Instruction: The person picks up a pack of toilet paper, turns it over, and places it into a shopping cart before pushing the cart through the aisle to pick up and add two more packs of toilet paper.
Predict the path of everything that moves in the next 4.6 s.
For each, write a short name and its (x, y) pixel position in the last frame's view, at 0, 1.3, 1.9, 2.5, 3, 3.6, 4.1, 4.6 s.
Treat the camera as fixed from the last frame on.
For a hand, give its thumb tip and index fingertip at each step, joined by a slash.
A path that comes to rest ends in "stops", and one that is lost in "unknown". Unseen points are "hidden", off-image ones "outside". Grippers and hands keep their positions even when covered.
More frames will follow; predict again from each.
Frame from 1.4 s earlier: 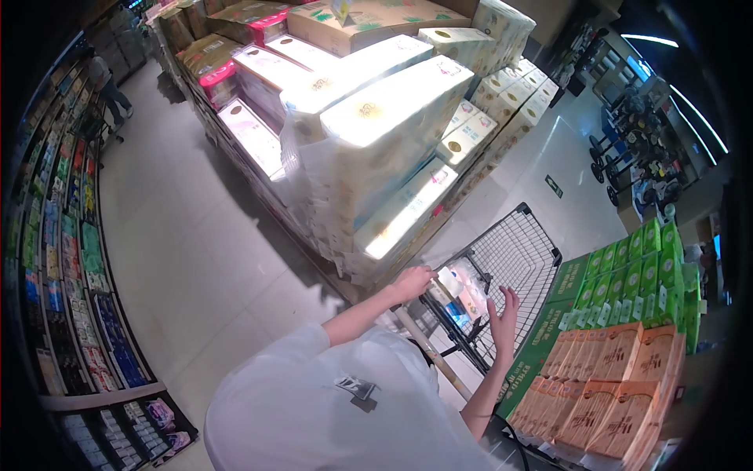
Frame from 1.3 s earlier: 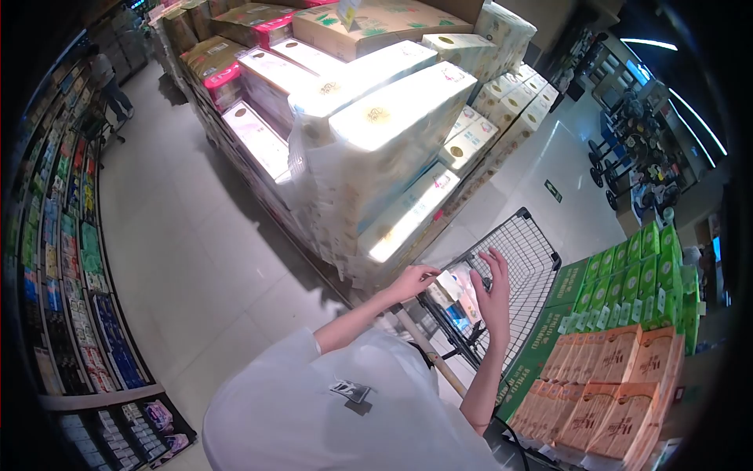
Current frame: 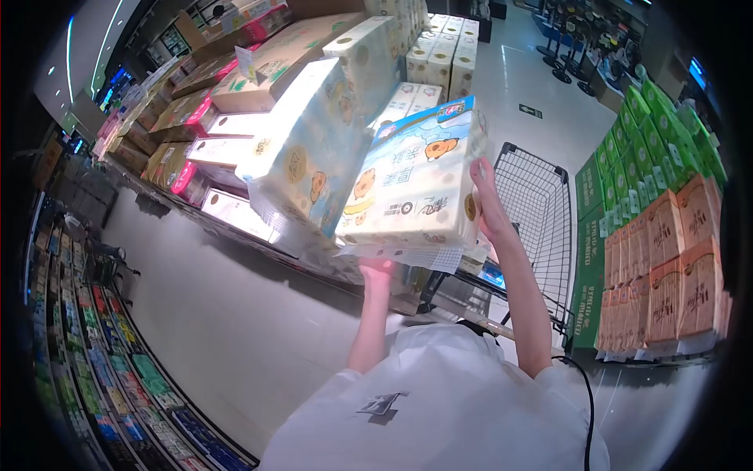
large blue and cream cartoon toilet paper pack: (414, 179) (513, 231) (550, 244) (561, 240) (557, 242) (543, 234) (555, 237) (572, 231)
wire shopping cart: (524, 241) (524, 241) (524, 241) (524, 241) (524, 241) (524, 241) (524, 241) (559, 213)
left hand: (369, 242)/(378, 226) (417, 223)/(433, 219) (543, 204)/(533, 191) (563, 199)/(555, 188) (566, 206)/(555, 194) (547, 246)/(536, 220) (549, 267)/(557, 237) (535, 233)/(534, 225)
right hand: (467, 168)/(478, 160) (552, 284)/(544, 271) (572, 276)/(555, 273) (568, 267)/(557, 257) (559, 271)/(549, 262) (545, 272)/(543, 267) (548, 268)/(547, 266) (564, 282)/(563, 286)

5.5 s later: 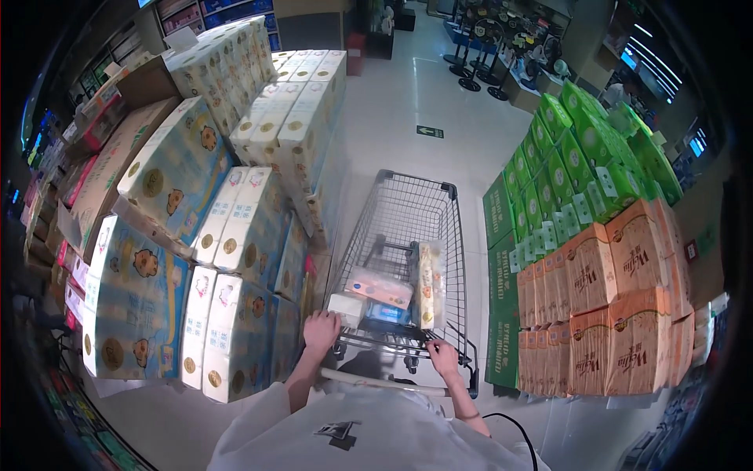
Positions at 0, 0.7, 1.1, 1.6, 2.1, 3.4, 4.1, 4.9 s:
wire shopping cart: (404, 271) (398, 217) (403, 191) (414, 161) (417, 139) (403, 94) (391, 76) (375, 63)
left hand: (337, 317)/(331, 321) (342, 255)/(336, 260) (355, 228)/(350, 234) (369, 190)/(364, 197) (378, 157)/(374, 165) (382, 110)/(379, 114) (378, 91)/(376, 95) (371, 72)/(370, 76)
right hand: (430, 343)/(429, 345) (432, 282)/(430, 286) (440, 247)/(438, 251) (446, 206)/(445, 212) (448, 172)/(448, 178) (438, 114)/(438, 119) (427, 89)/(426, 93) (410, 69)/(410, 73)

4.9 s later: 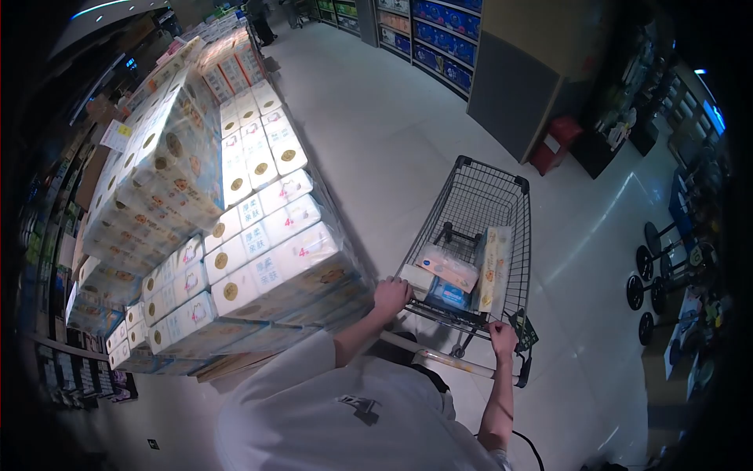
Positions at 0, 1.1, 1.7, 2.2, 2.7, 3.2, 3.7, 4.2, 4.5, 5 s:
wire shopping cart: (468, 253) (451, 166) (433, 134) (413, 108) (392, 91) (372, 82) (355, 76) (346, 69) (342, 64) (337, 55)
left hand: (410, 287)/(403, 289) (416, 201)/(411, 205) (405, 168)/(400, 173) (390, 138)/(386, 145) (373, 120)/(370, 127) (356, 108)/(353, 114) (341, 99)/(339, 104) (333, 90)/(329, 91) (331, 86)/(328, 88) (326, 74)/(324, 76)
right hand: (494, 325)/(490, 327) (495, 221)/(493, 225) (479, 172)/(478, 178) (458, 136)/(457, 141) (433, 110)/(434, 116) (411, 96)/(412, 101) (391, 84)/(393, 90) (380, 77)/(383, 82) (372, 68)/(375, 73) (365, 59)/(367, 63)

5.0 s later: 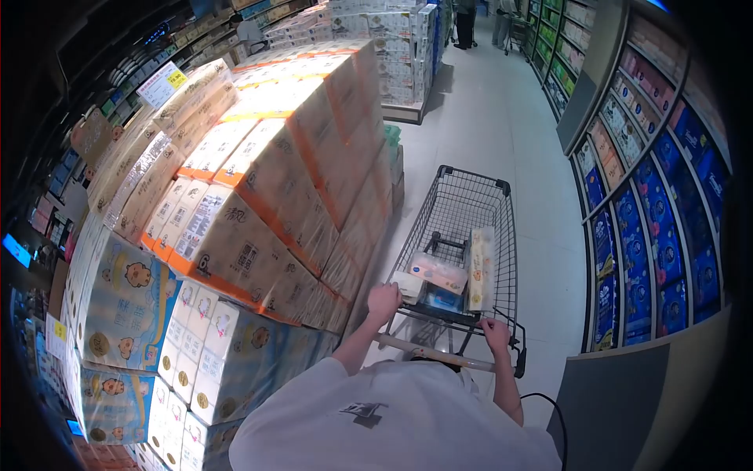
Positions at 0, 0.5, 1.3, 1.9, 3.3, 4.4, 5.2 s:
wire shopping cart: (459, 254) (467, 216) (462, 160) (462, 134) (450, 90) (426, 78) (410, 71)
left hand: (399, 292)/(394, 292) (412, 252)/(406, 253) (420, 189)/(416, 192) (427, 159)/(423, 160) (432, 111)/(429, 113) (419, 97)/(418, 100) (411, 87)/(411, 90)
right hand: (483, 320)/(482, 323) (493, 276)/(491, 280) (491, 208)/(489, 214) (491, 174)/(490, 180) (481, 109)/(481, 115) (460, 90)/(460, 94) (442, 78)/(443, 82)

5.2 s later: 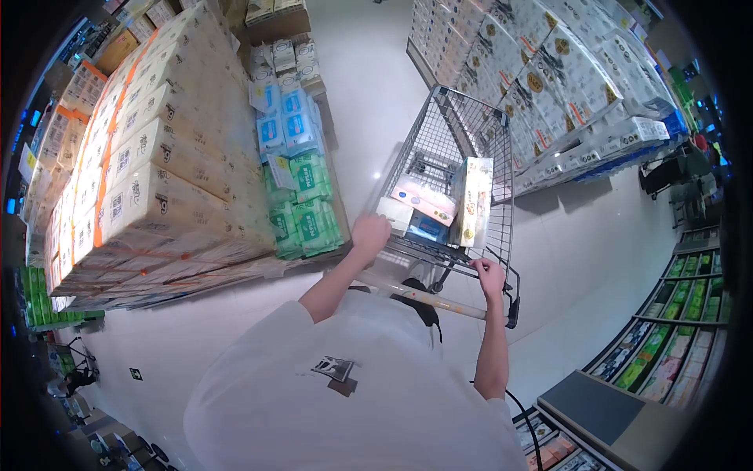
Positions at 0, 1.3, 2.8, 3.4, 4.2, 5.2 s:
wire shopping cart: (452, 186) (430, 115) (390, 63) (377, 41) (364, 25) (354, 15)
left hand: (386, 226)/(382, 228) (394, 140)/(389, 146) (357, 64)/(353, 70) (350, 39)/(347, 44) (341, 21)/(339, 26) (306, 4)/(294, 7)
right hand: (478, 261)/(475, 264) (484, 152)/(482, 157) (433, 66)/(432, 72) (416, 37)/(416, 43) (399, 15)/(400, 20) (385, 6)/(389, 10)

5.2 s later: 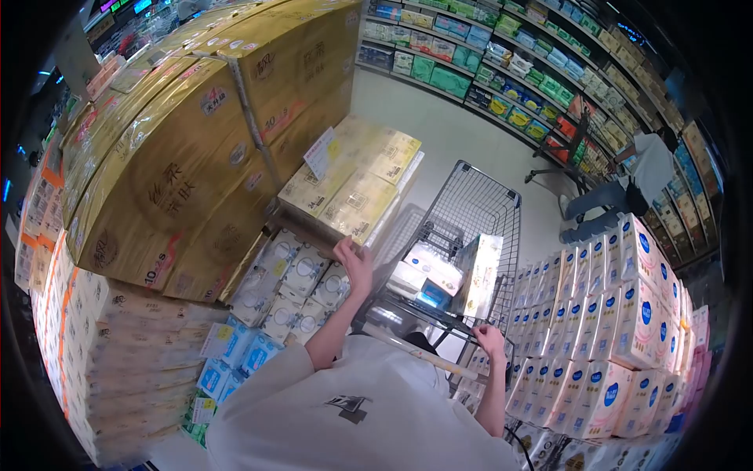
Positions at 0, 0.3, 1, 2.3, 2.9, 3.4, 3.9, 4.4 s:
small yellow tissue pack: (359, 206) (357, 207) (395, 241) (436, 294) (431, 288) (430, 286) (424, 287) (424, 287)
left hand: (369, 249)/(348, 237) (359, 231)/(335, 244) (399, 264)/(376, 250) (435, 299)/(441, 287) (435, 301)/(438, 288) (450, 307)/(438, 305) (452, 308)/(443, 305) (453, 317)/(441, 313)
right hand: (475, 328)/(476, 331) (451, 296)/(449, 297) (454, 289)/(453, 283) (450, 313)/(457, 315) (454, 310)/(457, 310) (465, 302)/(464, 304) (459, 308)/(459, 309) (461, 315)/(458, 327)

